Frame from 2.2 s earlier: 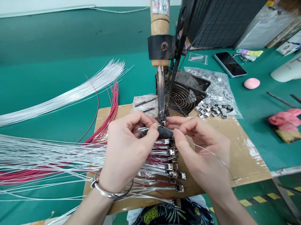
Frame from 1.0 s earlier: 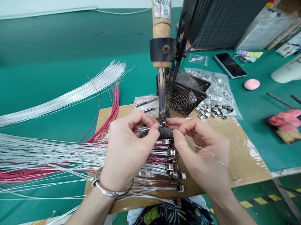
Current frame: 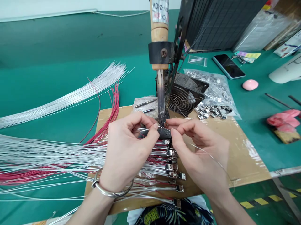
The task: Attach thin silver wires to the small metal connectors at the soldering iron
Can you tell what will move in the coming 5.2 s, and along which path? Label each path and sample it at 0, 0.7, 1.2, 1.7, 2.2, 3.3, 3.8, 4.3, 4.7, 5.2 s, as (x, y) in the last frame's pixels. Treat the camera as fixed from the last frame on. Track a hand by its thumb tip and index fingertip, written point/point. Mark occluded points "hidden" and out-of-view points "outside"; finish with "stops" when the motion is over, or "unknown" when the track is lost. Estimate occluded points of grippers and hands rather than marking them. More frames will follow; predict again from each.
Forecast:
thin silver solder wire: (210, 155) (209, 156) (215, 160) (201, 165) (199, 164) (199, 165) (199, 166) (199, 164) stops
small metal connector: (162, 125) (163, 128) (169, 154) hidden hidden hidden hidden hidden hidden (170, 153)
single red wire: (100, 108) (100, 108) (100, 108) (100, 108) (95, 116) hidden (111, 190) (138, 187) (150, 180) (151, 168)
thin silver-white wire: (142, 130) (144, 132) (144, 158) hidden hidden hidden hidden hidden hidden hidden
left hand: (158, 127)/(155, 133) (160, 129)/(157, 136) (162, 153)/(157, 163) (125, 134)/(123, 136) (94, 125)/(91, 127) unknown
right hand: (173, 132)/(174, 139) (174, 133)/(175, 138) (188, 139)/(176, 149) (168, 153)/(171, 165) (168, 154)/(171, 164) (169, 154)/(170, 164) (169, 154)/(171, 165) (169, 154)/(171, 164) (171, 151)/(172, 162) (183, 147)/(170, 149)

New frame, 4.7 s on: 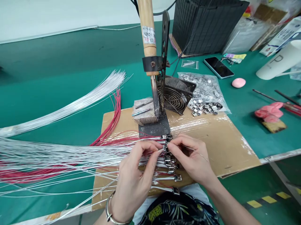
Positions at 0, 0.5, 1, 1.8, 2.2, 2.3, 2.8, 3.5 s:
thin silver solder wire: (194, 151) (193, 152) (195, 149) (192, 140) stops
small metal connector: hidden (167, 145) (162, 133) (159, 121) (159, 121) (159, 121) (159, 121) (160, 124)
single red wire: (147, 154) (147, 148) (143, 137) (141, 126) (141, 126) (140, 126) (140, 126) (141, 129)
left hand: (155, 152)/(158, 153) (156, 147)/(159, 148) (153, 135)/(155, 135) (153, 125)/(154, 125) (153, 125)/(154, 125) (153, 125)/(154, 124) (153, 124)/(154, 124) (154, 126)/(154, 127)
right hand: (168, 143)/(170, 153) (178, 139)/(167, 141) (174, 137)/(177, 145) (169, 130)/(171, 135) (169, 129)/(172, 134) (169, 129)/(172, 134) (169, 129)/(170, 134) (169, 132)/(172, 137)

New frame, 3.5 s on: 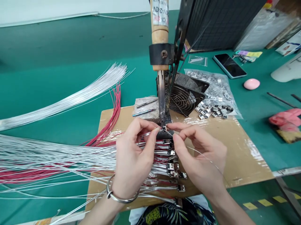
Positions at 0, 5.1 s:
left hand: (158, 130)/(158, 132) (77, 82)/(84, 94)

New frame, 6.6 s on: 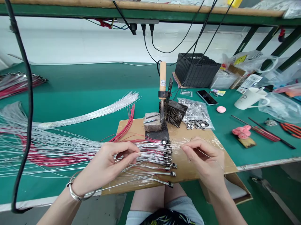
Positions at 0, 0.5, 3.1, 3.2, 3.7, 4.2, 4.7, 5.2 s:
thin silver solder wire: (203, 153) (186, 154) (207, 154) (192, 154) (185, 153) stops
thin silver-white wire: (128, 154) (134, 152) hidden hidden (151, 149) (153, 147) (153, 147) (154, 149)
left hand: (140, 154)/(139, 161) (147, 152)/(146, 159) unknown
right hand: (183, 146)/(183, 152) (166, 152)/(161, 151) (193, 149)/(195, 160) (177, 149)/(180, 158) (167, 147)/(169, 154) (167, 146)/(170, 152) (168, 147)/(170, 153) (168, 150)/(171, 156)

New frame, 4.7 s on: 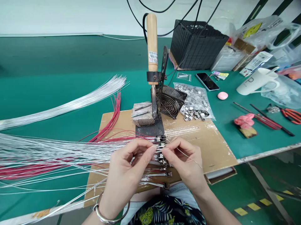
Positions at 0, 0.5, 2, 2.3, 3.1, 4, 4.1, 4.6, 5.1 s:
thin silver solder wire: (186, 156) (187, 156) (191, 157) (194, 162) (192, 153) (189, 149) (188, 149) (189, 151) (190, 158)
thin silver-white wire: (143, 152) (145, 154) (149, 152) (148, 152) (153, 155) (151, 155) (151, 154) (150, 152) (149, 152)
left hand: (155, 148)/(156, 151) (158, 150)/(156, 161) (164, 149)/(161, 156) (163, 149)/(160, 155) (166, 152)/(164, 157) (162, 150)/(160, 156) (162, 150)/(161, 155) (162, 148)/(161, 153) (160, 146)/(158, 148)
right hand: (163, 150)/(166, 156) (163, 154)/(168, 161) (173, 145)/(172, 154) (174, 148)/(166, 147) (169, 150)/(167, 150) (167, 147)/(168, 152) (166, 146)/(167, 152) (168, 145)/(164, 148) (166, 149)/(164, 153)

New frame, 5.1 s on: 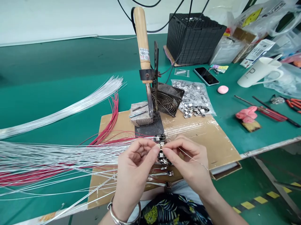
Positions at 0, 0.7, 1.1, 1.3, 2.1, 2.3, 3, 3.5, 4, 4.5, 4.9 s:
thin silver solder wire: (189, 156) (192, 152) (190, 150) (190, 147) (189, 151) (192, 153) (188, 151) (188, 153) (191, 153) (194, 157) (190, 154)
thin silver-white wire: (148, 152) (150, 156) (152, 156) (152, 159) (151, 156) (147, 154) (150, 157) (150, 157) (147, 154) (146, 155) (147, 157)
left hand: (159, 146)/(157, 148) (164, 149)/(161, 152) (163, 150)/(161, 154) (166, 153)/(164, 158) (164, 149)/(160, 153) (159, 146)/(156, 150) (161, 149)/(159, 153) (161, 150)/(160, 152) (159, 146)/(157, 150) (157, 146)/(155, 149) (158, 149)/(156, 152)
right hand: (164, 149)/(163, 152) (171, 145)/(164, 146) (167, 147)/(166, 151) (168, 150)/(172, 155) (166, 146)/(165, 150) (170, 144)/(164, 143) (166, 145)/(163, 149) (166, 144)/(164, 150) (170, 142)/(164, 142) (174, 144)/(165, 142) (165, 148)/(164, 150)

